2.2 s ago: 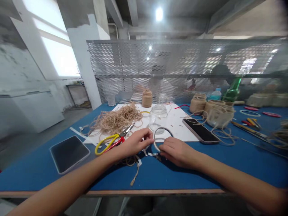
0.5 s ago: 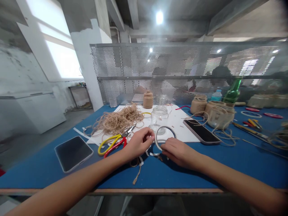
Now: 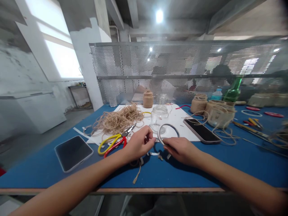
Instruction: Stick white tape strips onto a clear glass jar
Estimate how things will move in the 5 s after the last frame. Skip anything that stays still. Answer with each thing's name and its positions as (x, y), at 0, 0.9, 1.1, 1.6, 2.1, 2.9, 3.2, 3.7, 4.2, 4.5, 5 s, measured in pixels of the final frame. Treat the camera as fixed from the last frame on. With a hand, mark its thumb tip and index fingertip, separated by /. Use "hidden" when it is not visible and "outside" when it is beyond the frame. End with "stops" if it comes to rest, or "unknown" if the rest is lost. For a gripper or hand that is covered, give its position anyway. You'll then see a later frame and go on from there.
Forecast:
roll of white tape: (169, 136) (177, 110) (177, 111) (175, 110) (173, 108) stops
left hand: (155, 139)/(152, 140) (156, 114)/(154, 117) (156, 114)/(154, 117) (156, 113)/(153, 116) (155, 112)/(152, 115) (152, 110)/(151, 111) (156, 112)/(155, 108) (154, 112)/(157, 109) (155, 112)/(159, 108) (168, 111)/(166, 113) (165, 111)/(164, 115)
right hand: (165, 148)/(163, 146) (176, 114)/(179, 114) (176, 114)/(178, 115) (174, 113)/(175, 113) (171, 112)/(173, 114) (171, 112)/(171, 114) (171, 112)/(172, 114) (171, 112)/(172, 114) (172, 111)/(173, 114) stops

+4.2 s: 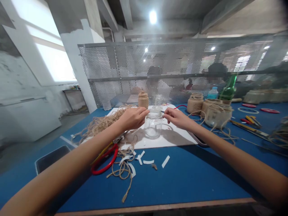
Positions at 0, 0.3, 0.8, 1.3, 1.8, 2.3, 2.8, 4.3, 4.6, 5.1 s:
left hand: (145, 117)/(149, 112) (159, 116)/(157, 117) (155, 116)/(155, 120) (156, 117)/(156, 120) (161, 117)/(156, 120) (156, 120)/(154, 123) (160, 119)/(151, 122) (152, 119)/(151, 122) (161, 118)/(151, 120) (155, 117)/(152, 121)

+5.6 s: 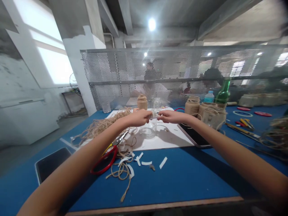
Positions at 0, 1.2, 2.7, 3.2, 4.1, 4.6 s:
left hand: (149, 118)/(149, 121) (155, 118)/(150, 122) (153, 115)/(152, 119) stops

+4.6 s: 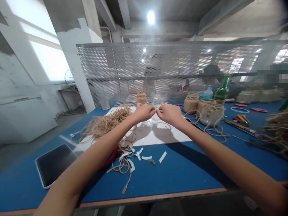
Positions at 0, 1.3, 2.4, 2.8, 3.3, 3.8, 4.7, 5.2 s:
roll of white tape: (163, 109) (169, 115) (171, 113) (172, 120) (172, 132) (168, 140) (166, 141) (167, 138)
left hand: (154, 110)/(151, 115) (151, 109)/(150, 114) (165, 109)/(165, 112) (160, 109)/(159, 110) (153, 113)/(152, 113) (153, 112)/(153, 111) (154, 113)/(152, 114) (154, 112)/(152, 114)
right hand: (158, 110)/(162, 114) (163, 121)/(166, 123) (173, 115)/(167, 118) (172, 116)/(171, 125) (168, 137)/(169, 138) (162, 147)/(162, 146) (161, 146)/(161, 147) (163, 143)/(162, 145)

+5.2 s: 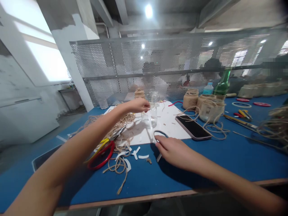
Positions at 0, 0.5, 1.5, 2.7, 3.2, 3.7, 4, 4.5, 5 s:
roll of white tape: (162, 137) (168, 127) (175, 122) (177, 118) (169, 124) (164, 126) (166, 124) (166, 122) (164, 125)
clear glass jar: (149, 115) (150, 109) (147, 111) (146, 113) (146, 115) (145, 109) (145, 109) (146, 111) (146, 115)
left hand: (148, 110)/(147, 113) (143, 99)/(143, 104) (142, 103)/(141, 107) (140, 102)/(136, 109) (141, 104)/(136, 112) (140, 101)/(135, 108) (140, 101)/(136, 107) (139, 103)/(136, 110) (139, 106)/(136, 112)
right hand: (157, 143)/(156, 144) (165, 132)/(163, 130) (169, 128)/(169, 127) (171, 124)/(171, 122) (168, 124)/(166, 130) (165, 120)/(166, 128) (166, 119)/(167, 126) (165, 119)/(166, 126) (162, 125)/(161, 128)

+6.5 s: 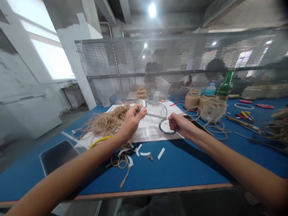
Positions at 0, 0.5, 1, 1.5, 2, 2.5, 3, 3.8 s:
roll of white tape: (168, 126) (168, 128) (174, 118) (187, 115) (167, 114) (162, 110) (163, 114) (162, 114)
clear glass jar: (154, 112) (153, 115) (151, 116) (128, 100) (137, 118) (144, 119) (143, 122) (148, 121)
left hand: (146, 110)/(145, 113) (143, 110)/(142, 116) (142, 107)/(140, 115) (119, 93)/(118, 100) (138, 106)/(133, 111) (142, 105)/(139, 109) (144, 106)/(139, 109) (155, 110)/(157, 110)
right hand: (169, 118)/(177, 120) (169, 118)/(178, 121) (170, 119)/(180, 123) (178, 119)/(182, 124) (162, 114)/(167, 118) (151, 126)/(158, 117) (154, 139)/(160, 125) (162, 122)/(157, 117)

